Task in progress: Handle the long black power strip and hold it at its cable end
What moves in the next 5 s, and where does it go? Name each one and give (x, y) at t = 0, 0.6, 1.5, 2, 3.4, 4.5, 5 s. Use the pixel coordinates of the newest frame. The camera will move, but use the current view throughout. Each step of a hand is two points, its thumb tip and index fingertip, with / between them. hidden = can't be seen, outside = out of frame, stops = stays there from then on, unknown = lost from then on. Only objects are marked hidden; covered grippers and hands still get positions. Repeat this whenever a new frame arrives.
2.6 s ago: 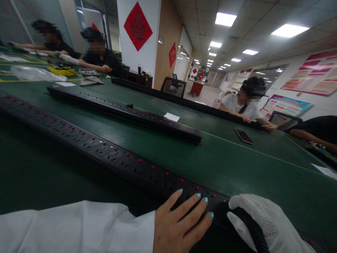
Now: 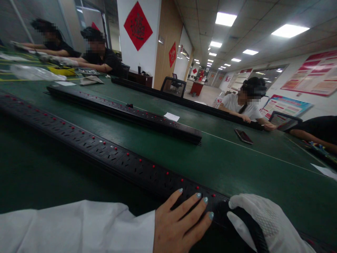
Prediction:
black power plug with cable: (237, 215) (237, 215) (237, 215) (237, 215) (237, 215) (237, 215) (260, 208)
right hand: (233, 209)/(232, 203) (233, 209)/(232, 203) (233, 210)/(231, 204) (233, 210)/(231, 203) (233, 209)/(231, 203) (233, 210)/(231, 203) (247, 200)/(244, 199)

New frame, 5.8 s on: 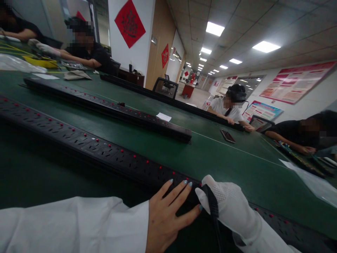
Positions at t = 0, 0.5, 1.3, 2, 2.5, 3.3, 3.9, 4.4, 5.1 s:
black power plug with cable: (209, 195) (209, 194) (217, 198) (223, 199) stops
left hand: (181, 221)/(203, 206) (179, 221)/(201, 205) (189, 211)/(200, 203) (186, 216)/(201, 204) stops
right hand: (200, 186)/(204, 185) (200, 186)/(203, 185) (211, 189)/(212, 186) (217, 194)/(217, 189) stops

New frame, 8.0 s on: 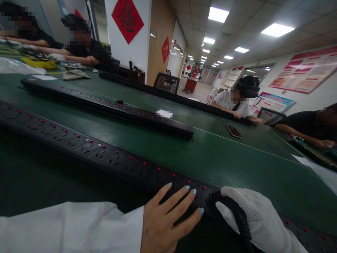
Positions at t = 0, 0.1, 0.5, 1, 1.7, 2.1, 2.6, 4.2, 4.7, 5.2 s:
black power plug with cable: (228, 204) (228, 204) (228, 204) (228, 204) (228, 204) (228, 204) (228, 204) hidden (224, 207) (247, 198)
left hand: (187, 223)/(202, 211) (188, 223)/(203, 211) (186, 223)/(203, 211) (187, 223)/(203, 211) (187, 222)/(203, 210) (189, 224)/(203, 211) (194, 215)/(202, 211) (196, 209)/(203, 210) (193, 217)/(203, 212) (192, 227)/(202, 212)

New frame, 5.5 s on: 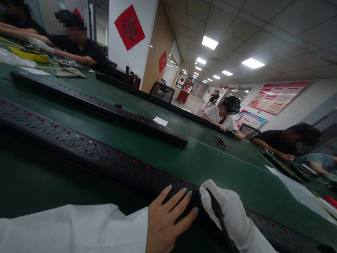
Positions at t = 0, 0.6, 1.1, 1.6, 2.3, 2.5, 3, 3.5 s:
black power plug with cable: (210, 198) (208, 198) (207, 198) (205, 199) (204, 200) (204, 201) (215, 204) (215, 205)
right hand: (202, 189)/(203, 195) (201, 191)/(201, 195) (202, 191)/(203, 195) (199, 193)/(199, 191) (199, 190)/(200, 192) (198, 192)/(200, 191) (209, 198)/(210, 194) (209, 199)/(211, 194)

